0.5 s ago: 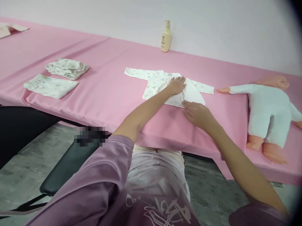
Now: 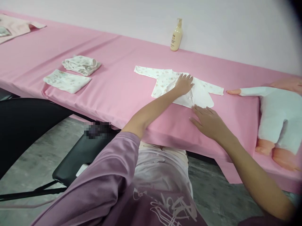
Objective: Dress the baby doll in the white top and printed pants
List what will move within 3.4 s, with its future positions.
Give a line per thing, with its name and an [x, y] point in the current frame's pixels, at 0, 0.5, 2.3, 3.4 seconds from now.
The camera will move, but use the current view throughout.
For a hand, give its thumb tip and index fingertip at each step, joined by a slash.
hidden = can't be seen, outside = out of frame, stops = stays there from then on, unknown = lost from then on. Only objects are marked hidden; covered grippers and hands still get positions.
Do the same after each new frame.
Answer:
white baby top with printed sleeves: [181, 89] [180, 88] [171, 86] [176, 88]
left hand: [192, 84]/[192, 78] [173, 99]/[176, 91] [145, 74]/[143, 85] [139, 84]/[135, 83]
right hand: [192, 118]/[190, 107] [181, 97]/[181, 99] unknown

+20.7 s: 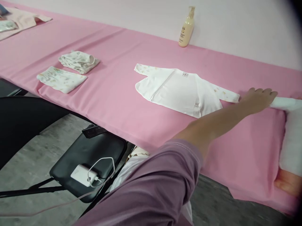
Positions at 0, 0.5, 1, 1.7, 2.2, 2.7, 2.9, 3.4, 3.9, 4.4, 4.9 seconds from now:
baby doll with white cloth body: hidden hidden [228, 87] [193, 90] [206, 95] [205, 95] [201, 99] [202, 98] [199, 100] [204, 98] [197, 95]

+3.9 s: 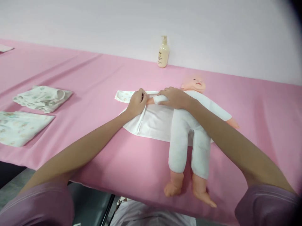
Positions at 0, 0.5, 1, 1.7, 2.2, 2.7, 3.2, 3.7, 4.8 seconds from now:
white baby top with printed sleeves: [164, 119] [167, 120] [164, 117] [160, 116] [164, 120] [177, 122] [177, 121] [179, 120] [176, 119]
baby doll with white cloth body: [190, 119] [193, 116] [186, 113] [187, 108] [177, 109] [167, 106] [160, 107] [163, 109] [160, 115]
left hand: [146, 93]/[144, 97] [148, 97]/[145, 99] [149, 97]/[146, 99] [149, 96]/[146, 98] [148, 95]/[147, 97] [150, 92]/[148, 94] [150, 89]/[147, 91] [145, 88]/[142, 92] [189, 111]/[193, 103]
right hand: [158, 103]/[158, 97] [216, 115]/[211, 106] [205, 107]/[207, 106] [207, 103]/[215, 102] [198, 104]/[207, 100] [186, 99]/[194, 97] [177, 98]/[185, 95] [177, 104]/[184, 101] [208, 102]/[202, 101]

